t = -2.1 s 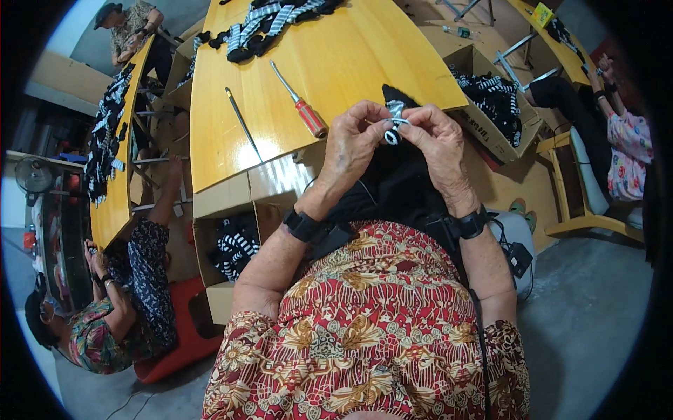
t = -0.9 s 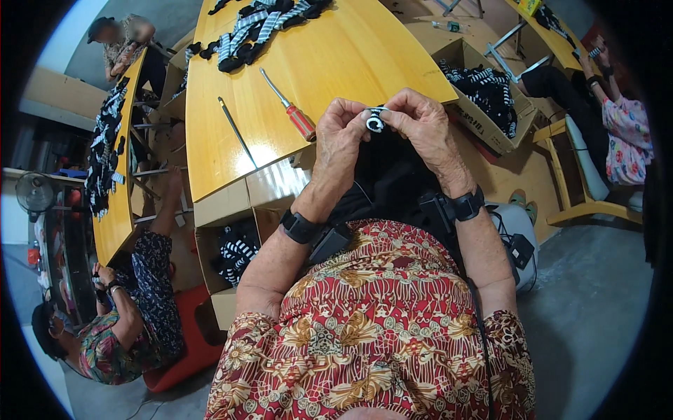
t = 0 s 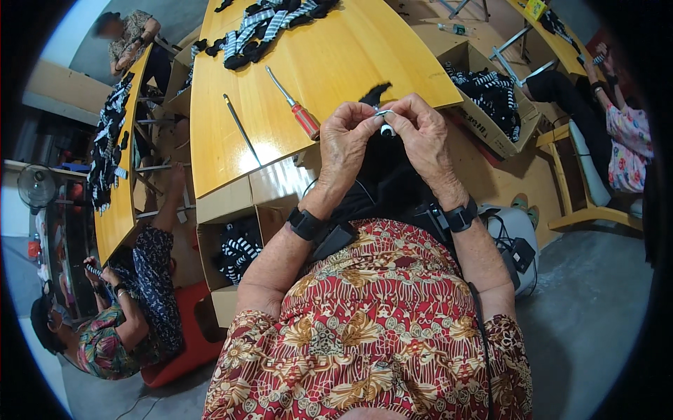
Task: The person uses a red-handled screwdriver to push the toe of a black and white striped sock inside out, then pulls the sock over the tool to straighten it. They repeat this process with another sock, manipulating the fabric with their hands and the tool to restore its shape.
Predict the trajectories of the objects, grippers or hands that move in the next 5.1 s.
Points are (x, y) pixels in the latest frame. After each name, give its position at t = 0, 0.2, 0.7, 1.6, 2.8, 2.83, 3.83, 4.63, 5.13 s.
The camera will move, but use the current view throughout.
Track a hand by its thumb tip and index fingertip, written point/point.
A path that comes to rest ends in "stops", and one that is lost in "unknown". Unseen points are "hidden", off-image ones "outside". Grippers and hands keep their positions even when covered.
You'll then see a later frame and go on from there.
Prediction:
black and white striped sock: (381, 112) (378, 116) (385, 123) (387, 115) (391, 138) (392, 138) (383, 125) (384, 125) (376, 119)
left hand: (380, 117)/(372, 113) (373, 117)/(369, 118) (374, 119)/(374, 121) (379, 117)/(378, 117) (380, 134)/(389, 135) (380, 134)/(389, 136) (371, 124)/(371, 124) (373, 125)/(374, 120) (371, 121)/(364, 113)
right hand: (389, 115)/(392, 116) (386, 116)/(390, 118) (395, 121)/(393, 125) (400, 120)/(404, 116) (400, 124)/(400, 122) (400, 123)/(399, 122) (394, 115)/(396, 114) stops

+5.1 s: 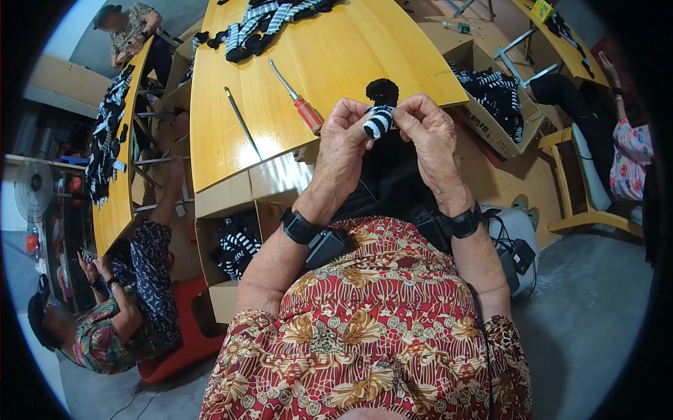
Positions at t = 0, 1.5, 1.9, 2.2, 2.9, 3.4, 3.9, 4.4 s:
black and white striped sock: (380, 115) (378, 135) (389, 138) (401, 147) (400, 142) (374, 155) (415, 135) (400, 125)
left hand: (374, 117)/(367, 108) (374, 116)/(377, 115) (376, 120)/(388, 119) (382, 143)/(393, 139) (388, 139)/(393, 133) (379, 125)/(378, 123) (395, 136)/(389, 118) (380, 130)/(379, 115)
right hand: (396, 112)/(397, 117) (396, 120)/(394, 124) (399, 110)/(401, 117) (395, 115)/(398, 122) (408, 129)/(413, 127) (391, 154)/(394, 149) (406, 135)/(407, 132) (398, 133)/(397, 112)

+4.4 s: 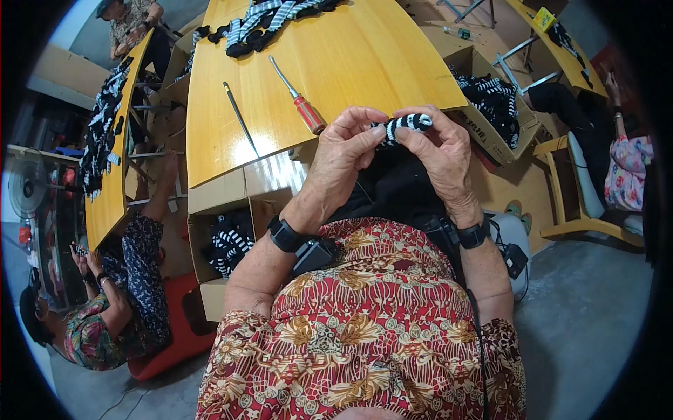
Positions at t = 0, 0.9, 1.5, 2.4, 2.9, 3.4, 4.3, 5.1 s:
black and white striped sock: (402, 127) (393, 119) (378, 155) (395, 136) (385, 163) (383, 161) (362, 139) (358, 157)
left hand: (382, 131)/(381, 116) (376, 127)/(366, 104) (373, 134)/(373, 108) (379, 141)/(374, 102) (375, 146)/(367, 94) (382, 178)/(362, 102) (341, 135)/(340, 94) (338, 149)/(345, 117)
right hand: (399, 134)/(399, 113) (401, 121)/(400, 113) (389, 135)/(383, 130) (387, 133)/(391, 126) (387, 141)/(381, 139) (375, 140)/(381, 139) (365, 125)/(359, 128) (349, 141)/(362, 142)

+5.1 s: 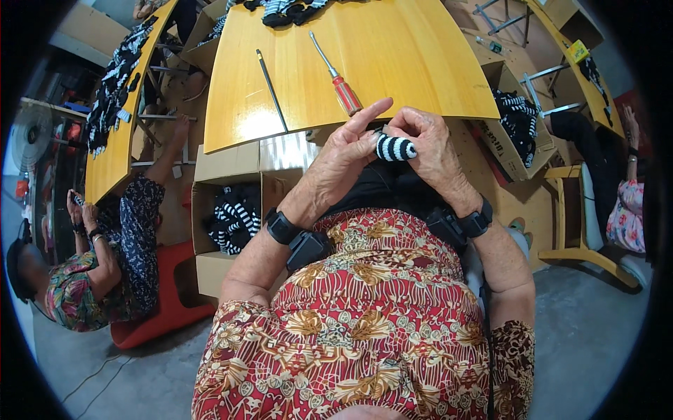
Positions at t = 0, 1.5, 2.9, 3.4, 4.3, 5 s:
black and white striped sock: (394, 148) (313, 133) (312, 134) (311, 133) (310, 122) (314, 133)
red-handled screwdriver: (338, 80) (347, 82) (458, 173) (461, 170) (470, 162) (475, 173)
left hand: (381, 136)/(387, 105) (316, 135)/(334, 125) (294, 110)/(324, 126) (291, 107)/(321, 125) (312, 128)/(322, 112) (320, 134)/(330, 129)
right hand: (388, 130)/(399, 134) (350, 97)/(350, 77) (490, 197)/(474, 161) (491, 197)/(475, 160) (488, 197)/(482, 153) (502, 201)/(487, 158)

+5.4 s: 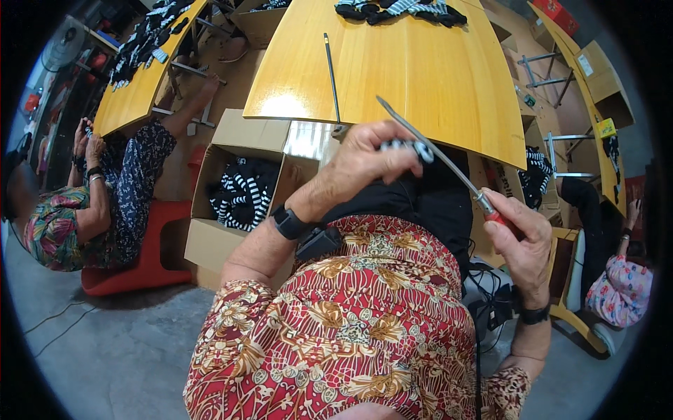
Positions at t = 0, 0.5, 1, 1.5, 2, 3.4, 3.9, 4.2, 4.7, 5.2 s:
black and white striped sock: (406, 149) (381, 138) (379, 148) (373, 112) (379, 101) (446, 41) (459, 50) (460, 60) (424, 58) (438, 64)
red-handled screwdriver: (477, 194) (518, 208) (510, 214) (476, 215) (450, 214) (472, 183) (483, 174) (488, 173) (464, 149) (466, 175)
left hand: (413, 152)/(417, 151) (372, 137)/(389, 131) (375, 146)/(391, 144) (352, 91)/(377, 99) (360, 82)/(389, 90) (444, 38)/(473, 50) (479, 61)/(496, 87) (493, 87)/(501, 119) (386, 16)/(429, 29) outside
right hand: (493, 229)/(489, 193) (528, 231)/(527, 202) (527, 232)/(520, 204) (484, 245)/(484, 209) (459, 242)/(459, 209) (474, 217)/(482, 183) (487, 207)/(490, 172) (497, 204)/(494, 170) (464, 180)/(474, 164) (479, 210)/(471, 166)

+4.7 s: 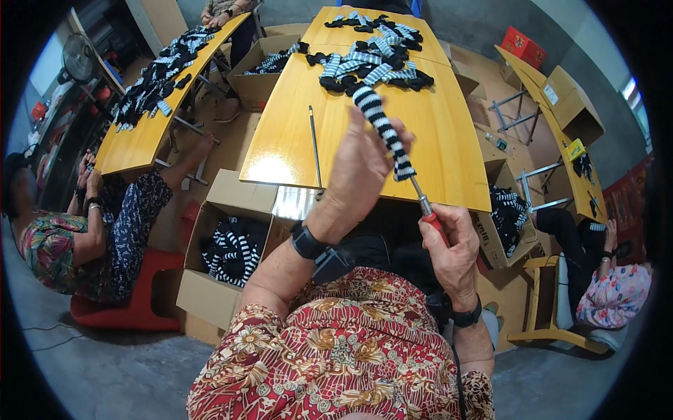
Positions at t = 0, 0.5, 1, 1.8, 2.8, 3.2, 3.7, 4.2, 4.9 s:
black and white striped sock: (385, 130) (391, 137) (401, 132) (384, 148) (399, 135) (398, 124) (410, 129) (399, 130) (326, 139)
red-handled screwdriver: (423, 199) (424, 221) (430, 216) (417, 220) (432, 201) (433, 208) (432, 207) (428, 209) (439, 193)
left hand: (354, 100)/(388, 105) (363, 84)/(401, 79) (394, 85)/(438, 82) (353, 103)/(404, 102) (368, 89)/(412, 102) (357, 72)/(388, 61) (419, 98)/(441, 110) (371, 85)/(406, 82) (308, 102)/(337, 112)
right hand: (424, 226)/(432, 211) (436, 247)/(429, 213) (437, 244)/(435, 209) (441, 276)/(434, 206) (434, 233)/(436, 206) (432, 239)/(442, 213) (433, 232)/(442, 202) (426, 234)/(437, 209) (447, 219)/(451, 201)

